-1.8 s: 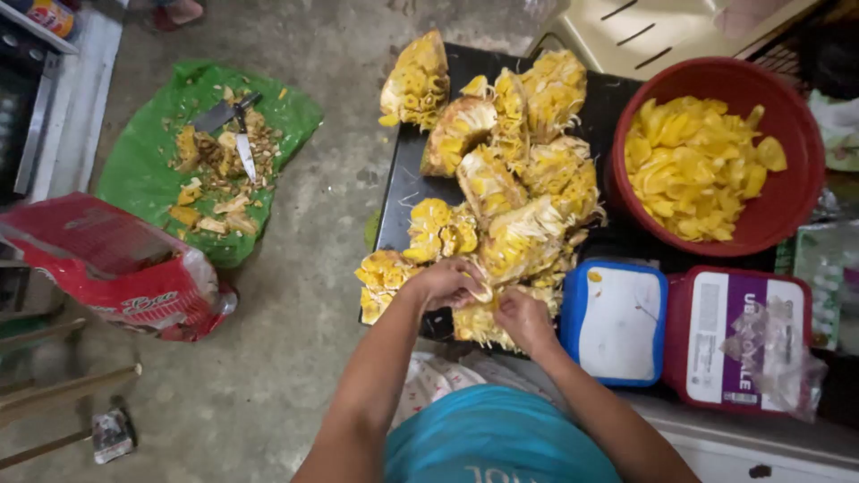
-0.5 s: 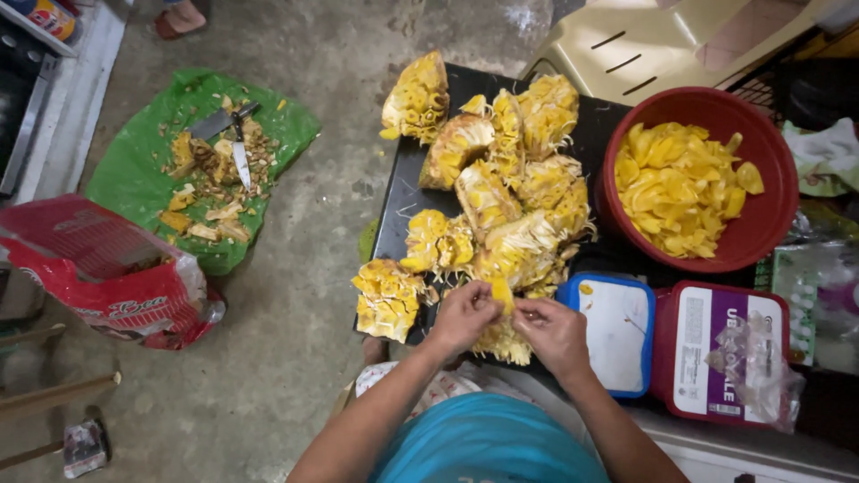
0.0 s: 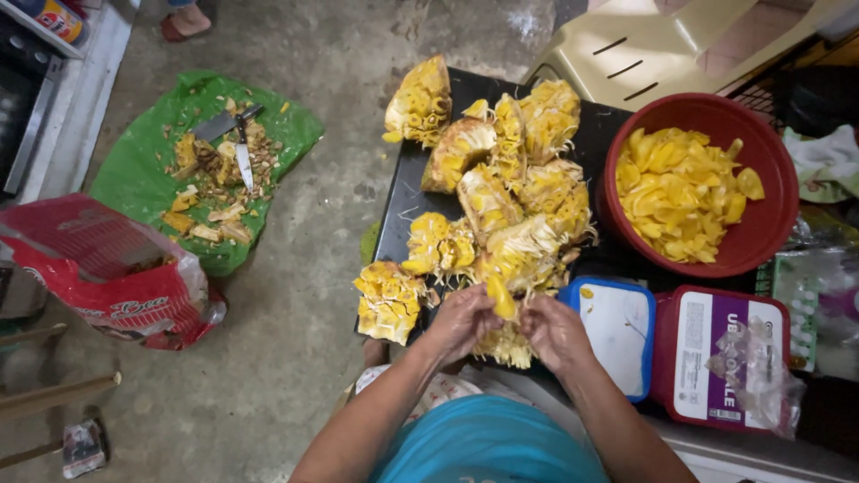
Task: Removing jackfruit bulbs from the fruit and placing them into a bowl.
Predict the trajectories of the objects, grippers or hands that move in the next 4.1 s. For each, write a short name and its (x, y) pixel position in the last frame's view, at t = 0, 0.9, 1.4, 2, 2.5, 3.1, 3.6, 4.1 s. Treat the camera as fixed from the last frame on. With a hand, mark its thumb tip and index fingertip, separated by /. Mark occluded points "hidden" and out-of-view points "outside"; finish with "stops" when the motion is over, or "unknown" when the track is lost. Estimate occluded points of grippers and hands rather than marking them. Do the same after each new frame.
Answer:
yellow jackfruit bulb: (501, 298) (503, 296) (494, 301) (513, 303) (491, 298) (518, 298) (526, 292) (533, 287)
left hand: (492, 299)/(504, 294) (511, 317)/(508, 281) (494, 316)/(503, 280) (511, 306)/(513, 311) (484, 284)/(504, 299) (513, 304)/(505, 299) (527, 305)/(515, 298) (533, 298)/(526, 283)
right hand: (536, 300)/(531, 306) (521, 313)/(526, 306) (544, 309)/(549, 309) (531, 306)/(527, 299) (547, 299)/(551, 294) (527, 304)/(521, 303) (538, 287)/(532, 302) (550, 290)/(541, 291)

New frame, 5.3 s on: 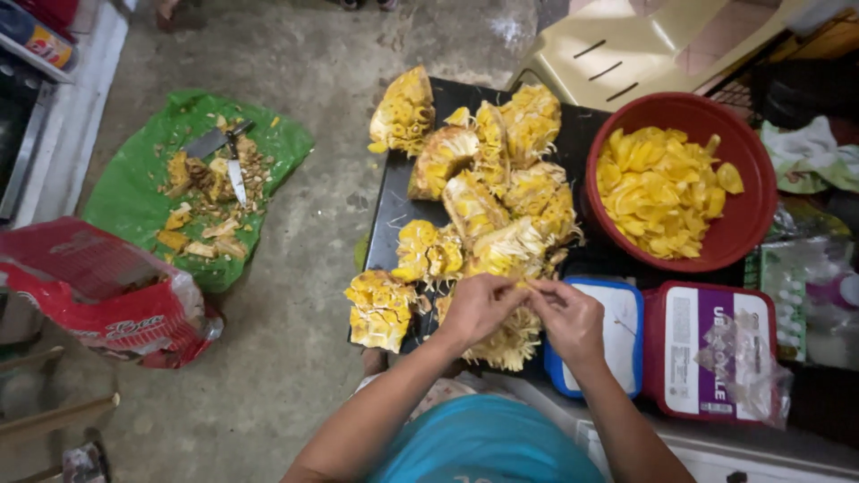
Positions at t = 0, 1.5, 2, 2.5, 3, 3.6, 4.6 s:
stringy jackfruit chunk: (499, 341) (499, 341) (499, 341) (499, 341) (478, 320) (477, 320) (477, 334)
yellow jackfruit bulb: (523, 286) (528, 282) (533, 265) hidden hidden hidden hidden
left hand: (525, 294)/(516, 288) (527, 296)/(530, 290) (521, 260)/(524, 262) (610, 198)/(608, 182) (458, 339)/(461, 331) (460, 340)/(458, 322) (462, 340)/(458, 347)
right hand: (533, 294)/(531, 284) (540, 296)/(539, 280) (598, 319)/(588, 313) (552, 289)/(548, 279) (467, 328)/(480, 325) (474, 344)/(483, 339) (491, 320)/(495, 324)

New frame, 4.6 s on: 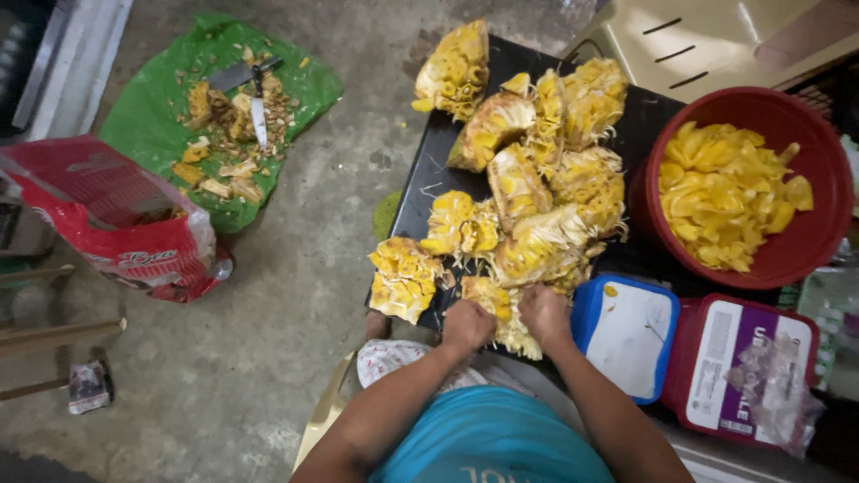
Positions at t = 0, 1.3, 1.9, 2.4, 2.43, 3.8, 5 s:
stringy jackfruit chunk: (510, 314) (517, 299) (525, 307) (531, 324) stops
yellow jackfruit bulb: (494, 307) (494, 291) (500, 294) (506, 297) (508, 299) (555, 278) (559, 289)
left hand: (489, 316)/(483, 322) (500, 316)/(496, 312) (496, 299)/(487, 295) (505, 300)/(513, 290) (507, 301)/(516, 292) (544, 281)/(533, 296) (577, 306)/(558, 295)
right hand: (521, 300)/(525, 304) (512, 321)/(512, 315) (515, 325)/(510, 309) (528, 318)/(523, 304) (532, 315)/(526, 299) (560, 288)/(555, 274) (573, 297)/(570, 280)

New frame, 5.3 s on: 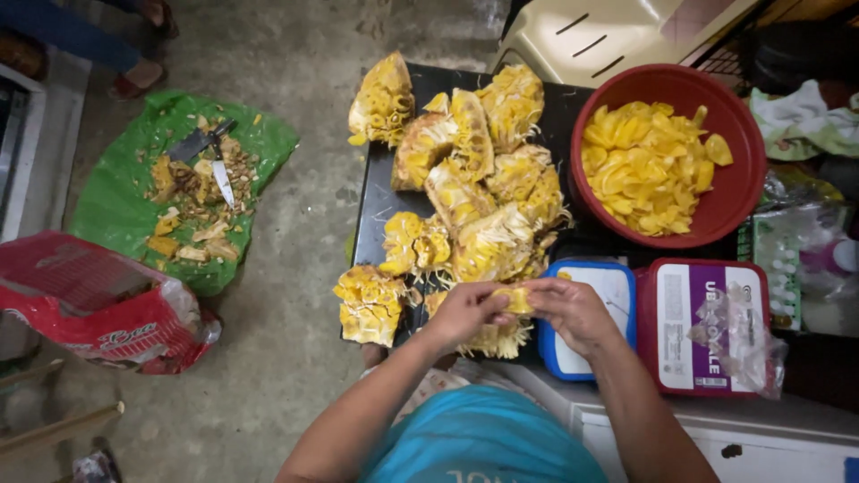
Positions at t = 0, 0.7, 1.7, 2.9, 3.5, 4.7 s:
stringy jackfruit chunk: (487, 333) (487, 333) (487, 333) (487, 333) (474, 320) (467, 333)
yellow jackfruit bulb: (514, 301) (531, 284) (533, 305) hidden hidden hidden
left hand: (506, 297)/(516, 293) (504, 297)/(517, 291) (528, 301)/(534, 297) (697, 122)/(687, 124) (504, 267)/(483, 276) (454, 311)/(452, 309)
right hand: (535, 298)/(528, 285) (574, 269)/(568, 258) (547, 308)/(531, 298) (552, 295)/(540, 289) (513, 308)/(508, 283) (463, 319)/(468, 302)

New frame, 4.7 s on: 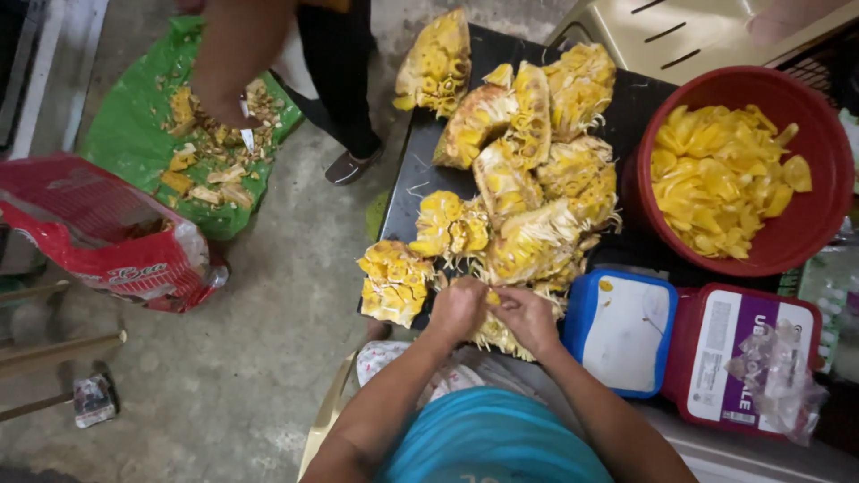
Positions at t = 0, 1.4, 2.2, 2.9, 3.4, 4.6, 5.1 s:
stringy jackfruit chunk: (502, 327) (500, 333) (491, 333) (490, 329) (491, 325) (499, 329) (523, 335)
yellow jackfruit bulb: (493, 297) (495, 297) (492, 301) (494, 299) (494, 301) (527, 296) (546, 284)
left hand: (484, 299)/(483, 297) (488, 308)/(480, 305) (478, 303)/(483, 294) (475, 291)/(478, 289) (469, 321)/(462, 320) (477, 324)/(470, 318) (541, 297)/(539, 280)
right hand: (491, 308)/(498, 291) (495, 310)/(502, 296) (497, 309)/(501, 297) (504, 311)/(505, 293) (486, 309)/(494, 300) (534, 303)/(534, 291) (556, 288)/(544, 287)

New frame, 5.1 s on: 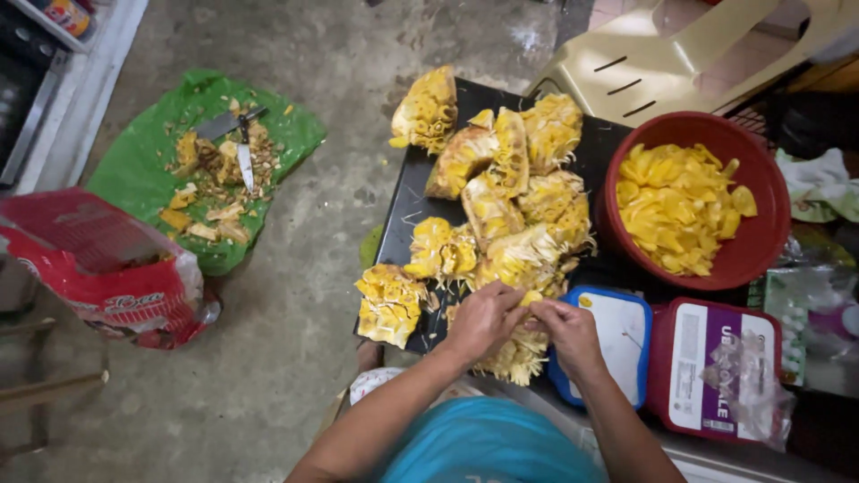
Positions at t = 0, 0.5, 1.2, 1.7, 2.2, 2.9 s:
yellow jackfruit bulb: (530, 302) (537, 300) (539, 278) (551, 267) (539, 251) (572, 262)
left hand: (525, 311)/(523, 296) (532, 309)/(521, 306) (534, 283)/(526, 276) (529, 267)/(529, 255) (539, 249)/(538, 239) (568, 258)/(569, 248)
right hand: (540, 307)/(529, 307) (536, 306)/(537, 301) (547, 284)/(546, 277) (590, 274)/(587, 275) (700, 246)/(697, 246) (594, 276)/(578, 264)

